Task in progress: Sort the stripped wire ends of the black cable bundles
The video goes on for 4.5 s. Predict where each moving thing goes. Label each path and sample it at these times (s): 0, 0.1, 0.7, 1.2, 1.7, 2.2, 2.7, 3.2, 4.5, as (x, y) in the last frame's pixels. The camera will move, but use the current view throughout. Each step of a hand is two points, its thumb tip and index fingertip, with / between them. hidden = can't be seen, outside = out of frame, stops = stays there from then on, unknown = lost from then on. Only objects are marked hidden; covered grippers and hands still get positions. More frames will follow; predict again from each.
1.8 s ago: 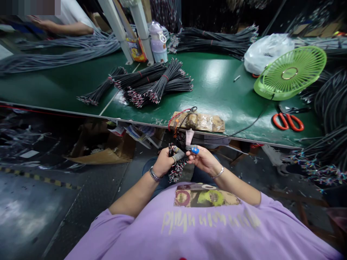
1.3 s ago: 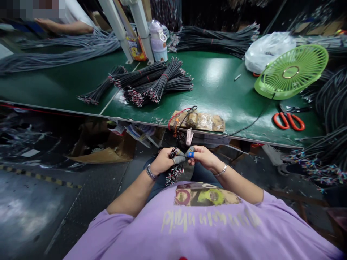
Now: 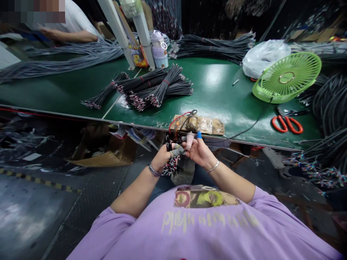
black cable bundle with stripped ends: (171, 163) (172, 164) (178, 174) (176, 171) (175, 171) (174, 170) (176, 174) (170, 164) (174, 175)
left hand: (184, 150)/(181, 154) (185, 152)/(181, 156) (187, 167)/(188, 162) (188, 161)/(183, 160) (187, 157)/(181, 160) (186, 157)/(181, 159) (187, 162)/(185, 160) (182, 150)/(181, 153) (189, 167)/(186, 164)
right hand: (197, 132)/(186, 140) (197, 134)/(188, 143) (182, 160)/(184, 156) (188, 157)/(188, 154) (193, 152)/(190, 152) (191, 153)/(189, 153) (189, 159)/(189, 159) (193, 133)/(186, 140) (188, 160)/(191, 162)

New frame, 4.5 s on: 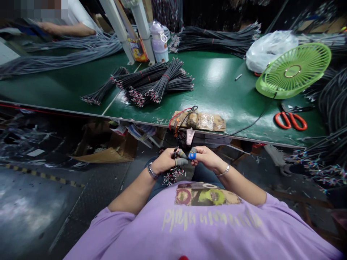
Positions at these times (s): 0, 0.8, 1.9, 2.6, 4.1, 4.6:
black cable bundle with stripped ends: (174, 171) (169, 162) (174, 165) (176, 170) stops
left hand: (189, 164)/(186, 160) (184, 149)/(181, 150) (187, 154)/(182, 159) (189, 163)/(192, 153) (184, 154)/(183, 154) (187, 156)/(184, 156)
right hand: (188, 156)/(191, 159) (194, 131)/(189, 140) (193, 141)/(189, 148) (184, 154)/(185, 153) (193, 149)/(191, 149) (192, 149)/(192, 150)

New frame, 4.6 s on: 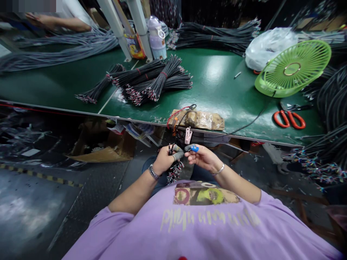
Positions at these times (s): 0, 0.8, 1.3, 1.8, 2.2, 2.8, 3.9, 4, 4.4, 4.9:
black cable bundle with stripped ends: (175, 168) (173, 167) (173, 167) (167, 166) (171, 162) (173, 164) (172, 171) stops
left hand: (185, 155)/(182, 155) (185, 154)/(181, 155) (185, 155)/(182, 152) (182, 150)/(179, 153) (182, 145)/(181, 146) (185, 148)/(181, 150) (186, 157)/(184, 155) stops
right hand: (191, 148)/(190, 149) (191, 149)/(190, 149) (188, 154)/(187, 151) (192, 136)/(187, 143) (193, 129)/(185, 138) (196, 129)/(186, 138) (189, 152)/(187, 150) (189, 152)/(187, 150) (193, 148)/(190, 148) (189, 154)/(188, 152)

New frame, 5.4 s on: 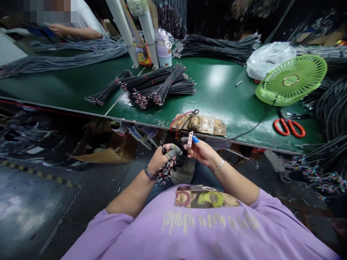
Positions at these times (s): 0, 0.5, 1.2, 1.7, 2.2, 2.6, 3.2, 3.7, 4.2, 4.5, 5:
black cable bundle with stripped ends: (166, 169) (170, 167) (173, 170) (175, 177) (175, 172) stops
left hand: (179, 150)/(179, 154) (185, 149)/(182, 153) (186, 155)/(181, 161) (183, 165)/(190, 159) (191, 161)/(187, 158) (188, 154)/(184, 158) (189, 159)/(184, 159) stops
right hand: (193, 136)/(188, 144) (195, 130)/(187, 137) (192, 148)/(190, 156) (181, 162)/(183, 158) (189, 153)/(191, 153) (190, 156)/(190, 153) (191, 157)/(189, 154) (195, 152)/(193, 153) stops

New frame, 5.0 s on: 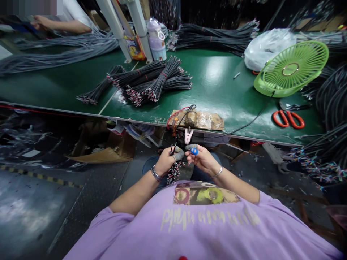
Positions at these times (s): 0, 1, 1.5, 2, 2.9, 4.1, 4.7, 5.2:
black cable bundle with stripped ends: (174, 169) (165, 166) (167, 162) (170, 165) (173, 176) (174, 171) (163, 169) (168, 166)
left hand: (187, 155)/(183, 156) (180, 151)/(181, 151) (183, 145)/(180, 148) (184, 149)/(179, 152) (188, 165)/(186, 161) (185, 156)/(182, 156) (179, 151)/(179, 150) (183, 147)/(181, 146)
right hand: (192, 150)/(190, 149) (191, 136)/(187, 142) (191, 127)/(185, 134) (196, 133)/(188, 142) (182, 159)/(184, 154) (189, 154)/(187, 150) (192, 133)/(186, 141) (193, 126)/(185, 135)

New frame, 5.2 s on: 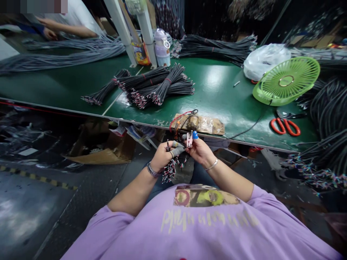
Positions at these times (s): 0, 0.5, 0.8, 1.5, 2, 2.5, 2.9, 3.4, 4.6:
black cable bundle with stripped ends: (170, 168) (172, 169) (173, 173) (173, 176) (175, 174) (172, 175) (171, 173) (170, 173) (173, 167)
left hand: (186, 149)/(183, 149) (186, 153)/(184, 153) (188, 158)/(183, 162) (189, 160)/(185, 158) (188, 159)/(184, 158) (189, 161)/(184, 161) (189, 160)/(183, 162) (188, 159)/(183, 160) (186, 146)/(182, 152)
right hand: (195, 130)/(187, 138) (198, 134)/(188, 142) (194, 148)/(190, 156) (189, 155)/(190, 153) (195, 151)/(190, 151) (194, 153)/(190, 152) (193, 153)/(190, 153) (191, 157)/(189, 153) (194, 129)/(186, 135)

